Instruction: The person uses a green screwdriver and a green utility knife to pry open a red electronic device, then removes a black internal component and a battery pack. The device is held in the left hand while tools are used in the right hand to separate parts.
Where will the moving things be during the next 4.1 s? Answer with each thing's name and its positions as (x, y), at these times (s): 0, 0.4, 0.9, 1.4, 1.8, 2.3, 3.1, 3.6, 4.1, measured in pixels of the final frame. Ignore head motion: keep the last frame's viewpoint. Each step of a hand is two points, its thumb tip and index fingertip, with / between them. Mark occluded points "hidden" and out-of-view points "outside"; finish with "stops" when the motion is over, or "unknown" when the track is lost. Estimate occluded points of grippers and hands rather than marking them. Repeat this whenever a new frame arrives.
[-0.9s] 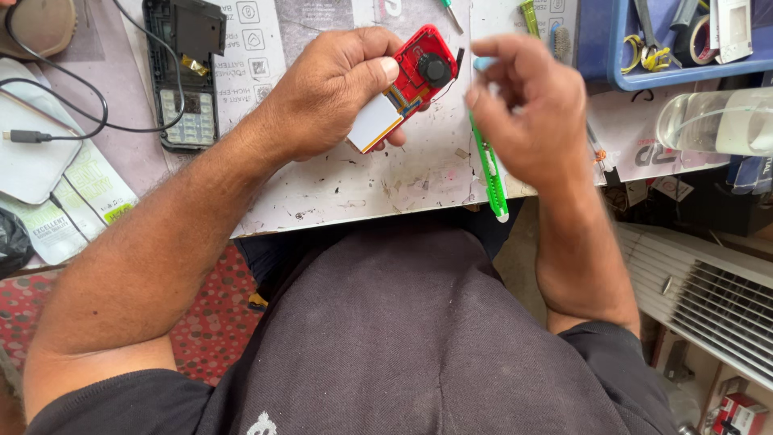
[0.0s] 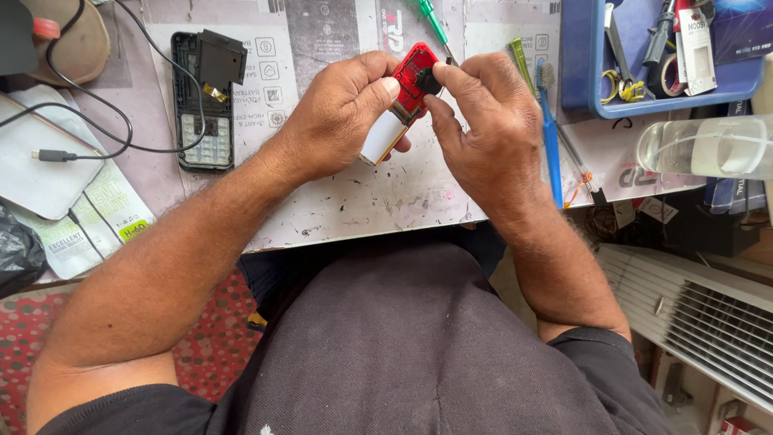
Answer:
red plastic phone housing: (406, 94) (405, 98) (406, 87) (389, 64) (393, 51) (394, 59) (399, 65) (391, 64) (390, 60)
silver phone module with black speaker and wire: (383, 135) (383, 136) (385, 126) (386, 108) (392, 98) stops
left hand: (393, 84)/(420, 84) (394, 84)/(414, 89) (383, 75)/(412, 71) (373, 63)/(387, 42) (373, 58)/(382, 42) (381, 74)/(363, 72) (379, 84)/(368, 69) (376, 78)/(368, 64) (373, 79)/(362, 75)
right hand: (429, 98)/(438, 70) (428, 94)/(445, 91) (399, 161)/(421, 139) (390, 151)/(434, 112) (375, 134)/(409, 99) (378, 123)/(415, 98) (375, 119)/(415, 93) (375, 115)/(412, 95) (369, 112)/(417, 87)

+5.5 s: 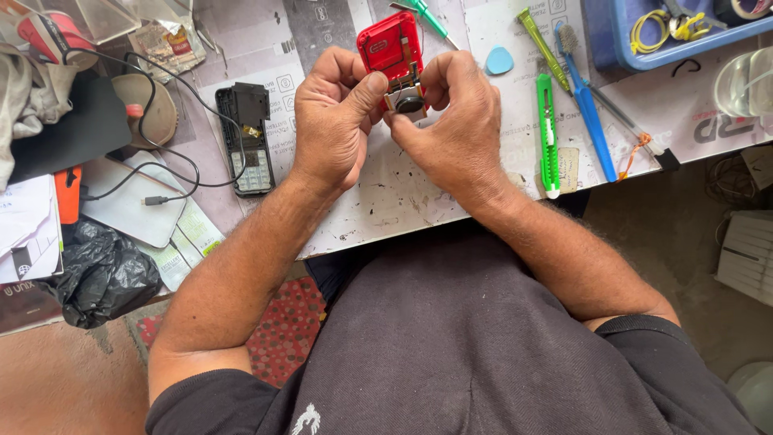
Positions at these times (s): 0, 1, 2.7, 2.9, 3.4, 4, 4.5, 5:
red plastic phone housing: (393, 63) (385, 61) hidden (298, 131) (318, 125) (326, 130) (289, 113) (270, 111)
silver phone module with black speaker and wire: (407, 101) (417, 104) (472, 143) (462, 142) (449, 153) (443, 150) (417, 150) (413, 163)
left hand: (379, 76)/(370, 76) (369, 64)/(365, 74) unknown
right hand: (390, 112)/(428, 81) (403, 118)/(416, 69) (461, 146)/(471, 117) (451, 144)/(463, 112) (435, 154)/(450, 115) (427, 151)/(449, 109) (393, 144)/(420, 100) (544, 132)/(565, 113)

